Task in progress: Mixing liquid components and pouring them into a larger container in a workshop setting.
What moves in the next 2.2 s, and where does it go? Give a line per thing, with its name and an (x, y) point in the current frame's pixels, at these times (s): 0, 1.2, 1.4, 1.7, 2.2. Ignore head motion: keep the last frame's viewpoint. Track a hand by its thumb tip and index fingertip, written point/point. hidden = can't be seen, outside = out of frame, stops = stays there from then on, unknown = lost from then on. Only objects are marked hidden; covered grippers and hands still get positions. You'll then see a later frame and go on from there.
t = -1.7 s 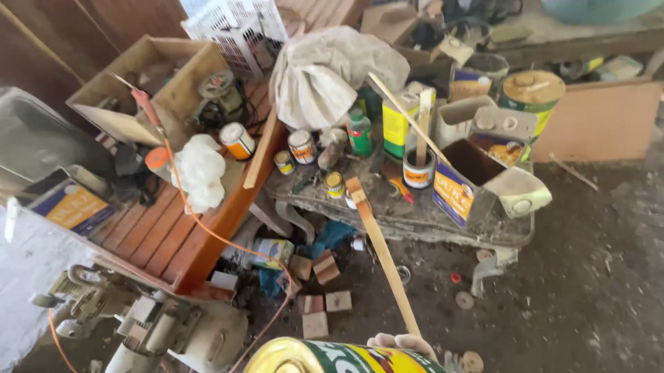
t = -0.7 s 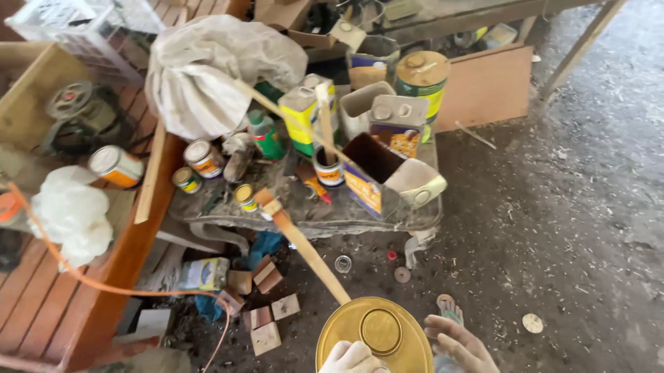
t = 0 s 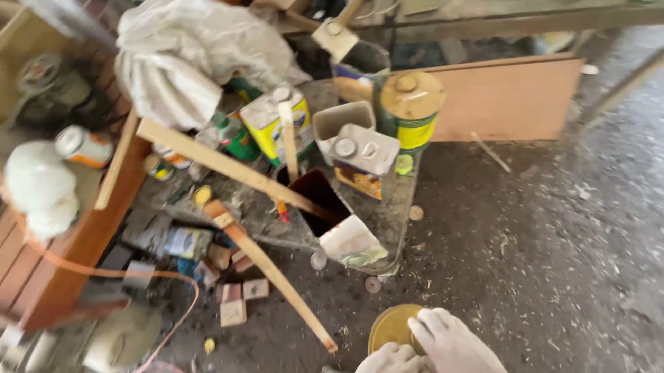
large round green and yellow can with gold top: (399, 334) (412, 277) (428, 266) (447, 255) (452, 241)
small gold cap of the large can: hidden (424, 248) (433, 235) (442, 205) (424, 70)
left hand: (413, 369)/(415, 366) (447, 324)/(440, 299) (464, 300)/(454, 287) (478, 275)/(470, 270) (509, 265)/(472, 240)
right hand: (428, 356)/(414, 321) (439, 264)/(413, 247) (451, 250)/(424, 241) (458, 208)/(424, 195) (424, 84)/(424, 64)

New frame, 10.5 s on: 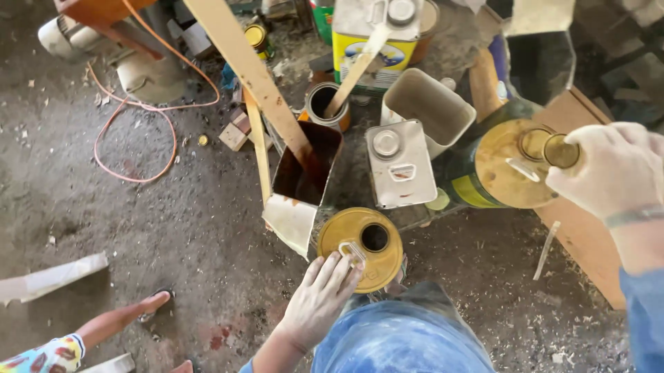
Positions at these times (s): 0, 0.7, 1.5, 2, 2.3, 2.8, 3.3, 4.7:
small gold cap of the large can: (561, 151) (367, 228) (376, 230) stops
cut-open rectangular blue and orange tin with white flap: (305, 174) (308, 166) (304, 169) (305, 163) (305, 163) (301, 170) (304, 162) (308, 155)
long flat wooden stirring stick with stained tip: (259, 83) (259, 83) (308, 32) (323, 153) (293, 160) (330, 136) (321, 141) (385, 88)
small yellow can of wood stain: (259, 42) (259, 42) (259, 42) (259, 42) (259, 42) (259, 42) (259, 42) (213, 15)
small round gold lid with brown underside: (254, 36) (254, 36) (254, 36) (254, 36) (254, 36) (254, 36) (254, 36) (215, 10)
left hand: (342, 296)/(353, 265) (285, 190)/(286, 193) (275, 190)/(277, 187) (273, 190)/(278, 185) (272, 190)/(277, 183) (273, 192)/(274, 186) (266, 185)/(269, 173) (219, 24)/outside
right hand: (548, 180)/(560, 157) (367, 247)/(363, 233) (283, 115)/(285, 108) (283, 136)/(293, 129) (260, 157)/(266, 152) (294, 142)/(307, 137) (272, 153)/(283, 148) (309, 144)/(320, 131)

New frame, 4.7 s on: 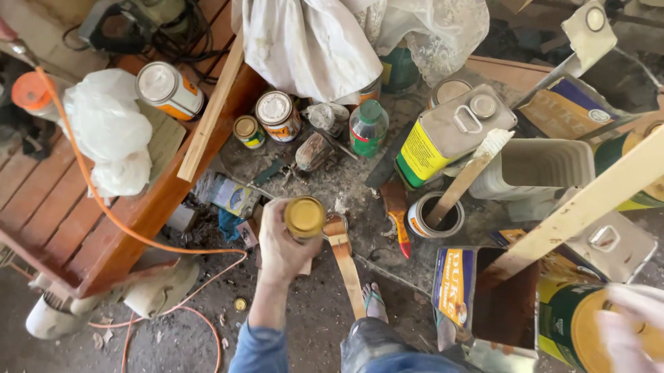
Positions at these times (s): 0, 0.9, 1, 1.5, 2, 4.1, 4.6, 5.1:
small yellow can of wood stain: (304, 222) outside outside outside outside (493, 333) (522, 342) (525, 342)
small round gold lid with brown underside: (305, 216) outside outside outside (648, 344) stops
left hand: (319, 227)/(291, 204) outside outside outside outside/(519, 353) (512, 360)/(484, 313) (535, 370)/(520, 318) outside/(524, 318)
right hand: (577, 315)/(586, 296) outside outside outside outside unknown

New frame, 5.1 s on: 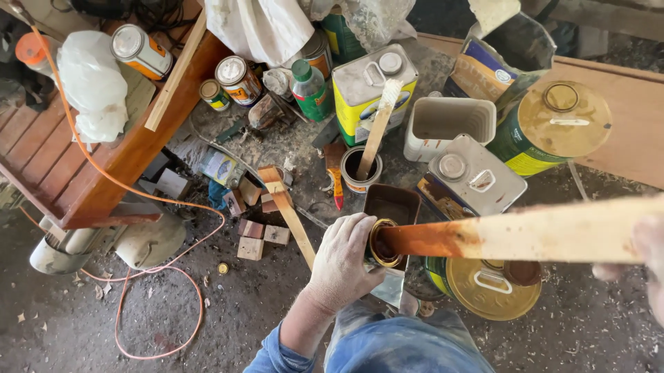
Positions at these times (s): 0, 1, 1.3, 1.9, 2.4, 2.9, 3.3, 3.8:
long flat wooden stirring stick with stained tip: hidden (528, 226) (530, 231) (529, 222) (515, 187) (487, 171) (468, 290) (484, 218)
small yellow can of wood stain: (383, 243) (377, 242) (377, 241) (359, 235) (348, 241) (343, 243) stops
left hand: (381, 270)/(374, 219) (367, 268)/(373, 215) (368, 268)/(373, 211) (354, 259)/(350, 209) (355, 263)/(332, 217) (354, 264)/(326, 220) stops

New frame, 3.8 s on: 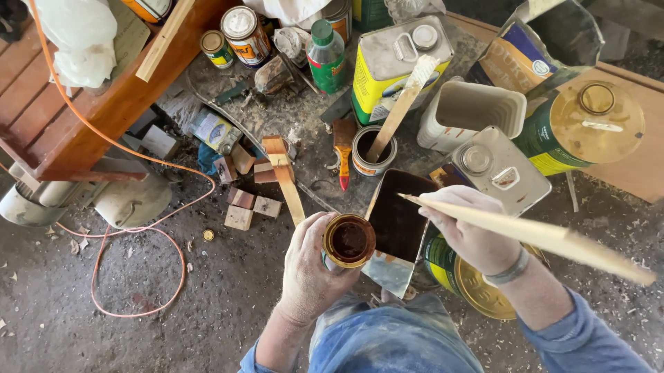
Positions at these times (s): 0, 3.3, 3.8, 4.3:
long flat wooden stirring stick with stained tip: (524, 233) hidden (557, 232) (544, 238)
small yellow can of wood stain: (349, 241) (397, 244) (405, 246) (389, 240)
left hand: (362, 260)/(334, 215) (395, 273)/(397, 218) (387, 272)/(404, 216) (378, 270)/(387, 210)

